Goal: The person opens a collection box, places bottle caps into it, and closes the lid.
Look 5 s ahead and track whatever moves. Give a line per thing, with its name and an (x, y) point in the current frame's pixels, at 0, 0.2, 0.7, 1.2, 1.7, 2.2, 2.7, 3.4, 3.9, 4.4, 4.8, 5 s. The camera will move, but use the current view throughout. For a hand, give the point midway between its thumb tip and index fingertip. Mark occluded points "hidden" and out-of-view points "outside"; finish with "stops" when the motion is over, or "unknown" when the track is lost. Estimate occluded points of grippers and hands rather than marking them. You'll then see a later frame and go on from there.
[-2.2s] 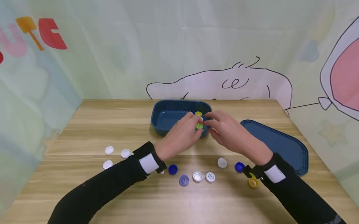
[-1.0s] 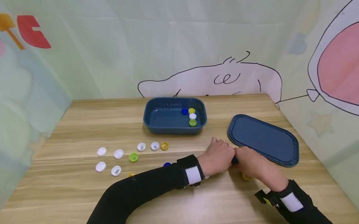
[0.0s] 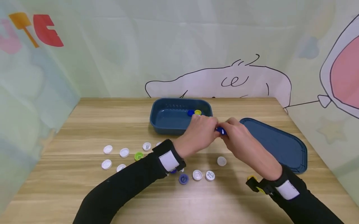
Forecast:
dark blue bottle cap: (221, 131) (211, 120) (193, 108) hidden hidden hidden (190, 117) stops
left hand: (223, 131) (214, 121) (198, 109) (190, 115) (191, 116) (192, 115) (189, 115) (200, 126) (217, 154) (220, 161) stops
right hand: (222, 132) (214, 120) (199, 113) (195, 119) (196, 118) (197, 116) (198, 115) (212, 141) (219, 160) (229, 165) (227, 164) (226, 162)

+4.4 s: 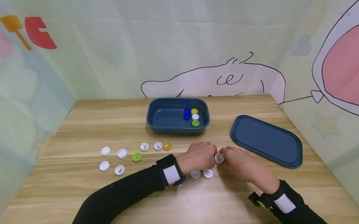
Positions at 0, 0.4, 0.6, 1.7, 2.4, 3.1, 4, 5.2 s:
white bottle cap: (219, 159) (219, 158) (218, 158) (194, 112) hidden hidden hidden (187, 121)
left hand: (217, 159) (217, 158) (216, 157) (199, 114) (188, 122) (186, 120) (187, 119) (204, 160)
right hand: (226, 163) (224, 161) (223, 159) (200, 117) (192, 122) (194, 123) (194, 122) (205, 156)

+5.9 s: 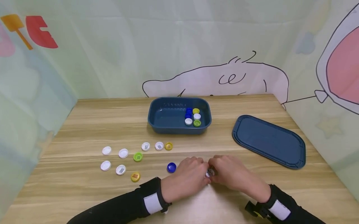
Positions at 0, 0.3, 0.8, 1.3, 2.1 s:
white bottle cap with printed text: (210, 172) (211, 168) (203, 141) (193, 113) (181, 106)
left hand: (211, 176) (212, 168) (206, 142) (195, 114) (184, 107)
right hand: (215, 174) (215, 170) (208, 142) (196, 114) (186, 107)

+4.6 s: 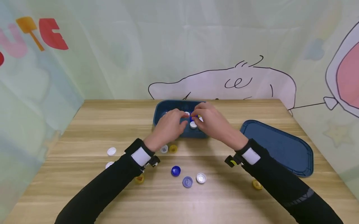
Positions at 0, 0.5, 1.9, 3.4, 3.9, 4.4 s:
white bottle cap: (201, 178) (201, 178) (200, 161) (184, 116) stops
left hand: (192, 120) (202, 165) (201, 162) unknown
right hand: (196, 119) (206, 166) (203, 162) (190, 119) stops

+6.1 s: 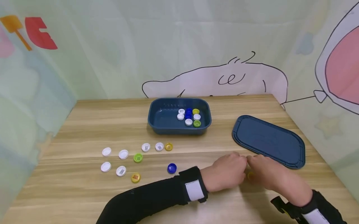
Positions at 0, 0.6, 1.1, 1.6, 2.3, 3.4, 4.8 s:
golden yellow bottle cap: (251, 176) hidden hidden (219, 146) (183, 114) hidden (180, 123)
left hand: (245, 172) (248, 177) (240, 172) (220, 146) (187, 115) (180, 120) (177, 120)

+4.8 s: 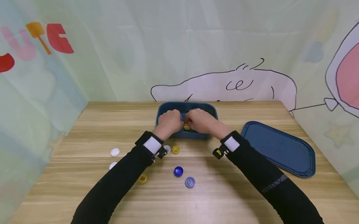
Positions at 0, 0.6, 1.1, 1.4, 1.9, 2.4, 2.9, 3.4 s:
golden yellow bottle cap: (176, 150) (176, 150) (176, 149) (175, 149) (177, 148) (179, 146) (182, 117) (182, 108)
left hand: (184, 123) (183, 143) (180, 148) (179, 149) (180, 151) (186, 145) (188, 119) (188, 109)
right hand: (191, 123) (185, 140) (183, 151) (182, 153) (183, 153) (186, 148) (189, 122) (188, 111)

